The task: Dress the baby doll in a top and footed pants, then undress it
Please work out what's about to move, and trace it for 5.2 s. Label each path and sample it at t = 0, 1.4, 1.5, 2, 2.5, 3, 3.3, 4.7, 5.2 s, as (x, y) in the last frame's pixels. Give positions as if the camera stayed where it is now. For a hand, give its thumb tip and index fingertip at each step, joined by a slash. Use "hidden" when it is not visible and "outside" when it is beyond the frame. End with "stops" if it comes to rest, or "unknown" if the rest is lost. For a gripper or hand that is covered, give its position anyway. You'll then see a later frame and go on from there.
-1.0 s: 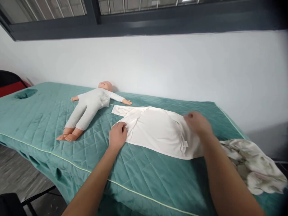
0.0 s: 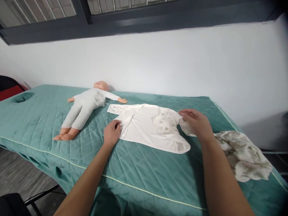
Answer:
left hand: (118, 125)/(121, 123) (118, 125)/(120, 123) (118, 125)/(120, 123) (118, 125)/(120, 123) (118, 125)/(120, 123) (118, 125)/(120, 123) (118, 125)/(120, 123) (118, 125)/(120, 123) (126, 133)/(129, 134)
right hand: (180, 114)/(180, 112) (201, 115)/(202, 113) (203, 117)/(205, 112) (188, 115)/(187, 109) (173, 116)/(172, 114) (169, 123)/(170, 124) (189, 121)/(190, 123) (162, 127)/(163, 119) (160, 132)/(155, 125)

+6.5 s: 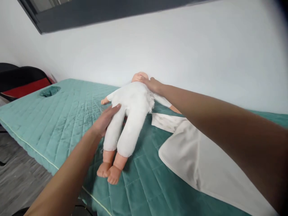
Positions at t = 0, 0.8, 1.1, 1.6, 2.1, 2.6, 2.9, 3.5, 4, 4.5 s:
baby doll: (131, 102) (244, 146) outside (254, 155) outside (286, 172) outside outside outside outside
white printed baby top: (212, 157) (212, 157) (212, 157) (201, 162) (214, 165) (218, 169) (218, 162) (212, 161) outside outside
right hand: (142, 75)/(151, 80) (253, 110)/(252, 105) (230, 111)/(228, 99) (193, 124)/(195, 118) (210, 135)/(211, 129) (202, 132)/(205, 128) (260, 130)/(252, 121) outside outside/(272, 141) outside/(265, 142)

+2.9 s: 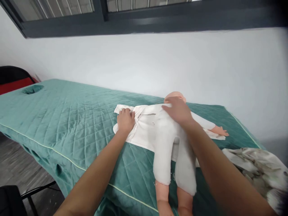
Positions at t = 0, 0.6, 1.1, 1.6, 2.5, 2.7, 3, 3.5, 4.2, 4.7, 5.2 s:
baby doll: (173, 125) (173, 123) (162, 120) (162, 128) (156, 119) (158, 119) (157, 120) (156, 121) (155, 122) (157, 124) (156, 129)
white printed baby top: (150, 129) (147, 129) (181, 139) (181, 141) (177, 143) (181, 143) (174, 140) (178, 138) (182, 133) (165, 125) (158, 124)
left hand: (134, 112)/(132, 112) (139, 115)/(136, 117) (159, 100)/(158, 103) (171, 114)/(172, 118) (193, 123)/(199, 124) (192, 119)/(197, 118) (191, 120)/(193, 118) (190, 122)/(191, 120) (180, 120)/(181, 116) (176, 116)/(181, 109) (153, 101)/(153, 100)
right hand: (166, 106)/(166, 102) (192, 116)/(191, 117) (176, 117)/(174, 113) (174, 119)/(173, 114) (175, 125)/(170, 120) (181, 125)/(175, 120) (192, 127)/(197, 130) (215, 122)/(222, 129) (200, 121)/(194, 116) (183, 139)/(173, 122) (195, 127)/(190, 119)

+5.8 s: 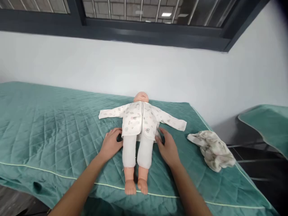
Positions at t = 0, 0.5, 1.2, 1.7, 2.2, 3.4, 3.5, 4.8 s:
baby doll: (140, 126) (140, 126) (140, 126) (140, 126) (140, 126) (140, 126) (140, 126) (142, 118)
left hand: (123, 139)/(125, 135) (123, 136)/(125, 138) (105, 111)/(113, 111) (103, 108)/(104, 107) (99, 113)/(95, 110) (119, 136)/(120, 132) (118, 132)/(120, 128) (128, 107)/(132, 108)
right hand: (157, 137)/(158, 128) (158, 144)/(156, 139) (174, 118)/(169, 117) (173, 116)/(170, 115) unknown

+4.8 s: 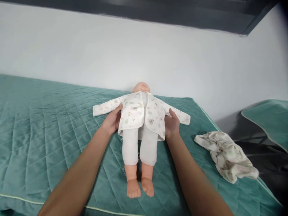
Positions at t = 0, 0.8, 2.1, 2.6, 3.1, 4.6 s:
white printed baby top: (144, 113) (143, 113) (160, 120) (164, 128) stops
white printed baby pants: (229, 155) (229, 155) (229, 155) (229, 155) (229, 155) (150, 149)
left hand: (124, 104)/(129, 105) (102, 111)/(93, 105) unknown
right hand: (169, 108)/(157, 106) (168, 113)/(166, 110) (181, 130)/(177, 134) (213, 167)/(205, 154) (244, 182)/(238, 184) unknown

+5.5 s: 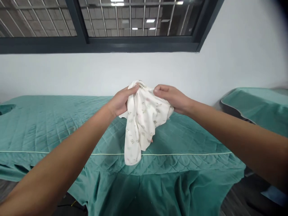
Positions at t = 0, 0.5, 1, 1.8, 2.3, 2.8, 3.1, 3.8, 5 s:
white printed baby pants: (143, 117) (146, 122) (148, 123) (144, 146) (142, 146) (144, 135) (143, 128) stops
left hand: (144, 86)/(146, 91) (150, 107)/(152, 106) (150, 113)/(153, 109) (150, 131)/(148, 132) unknown
right hand: (151, 93)/(155, 97) (152, 99)/(149, 104) (156, 97)/(149, 99) (150, 137)/(149, 138) (154, 134)/(151, 131) (157, 121)/(155, 119) (156, 112)/(156, 113) (139, 110)/(141, 109) (143, 103)/(141, 104)

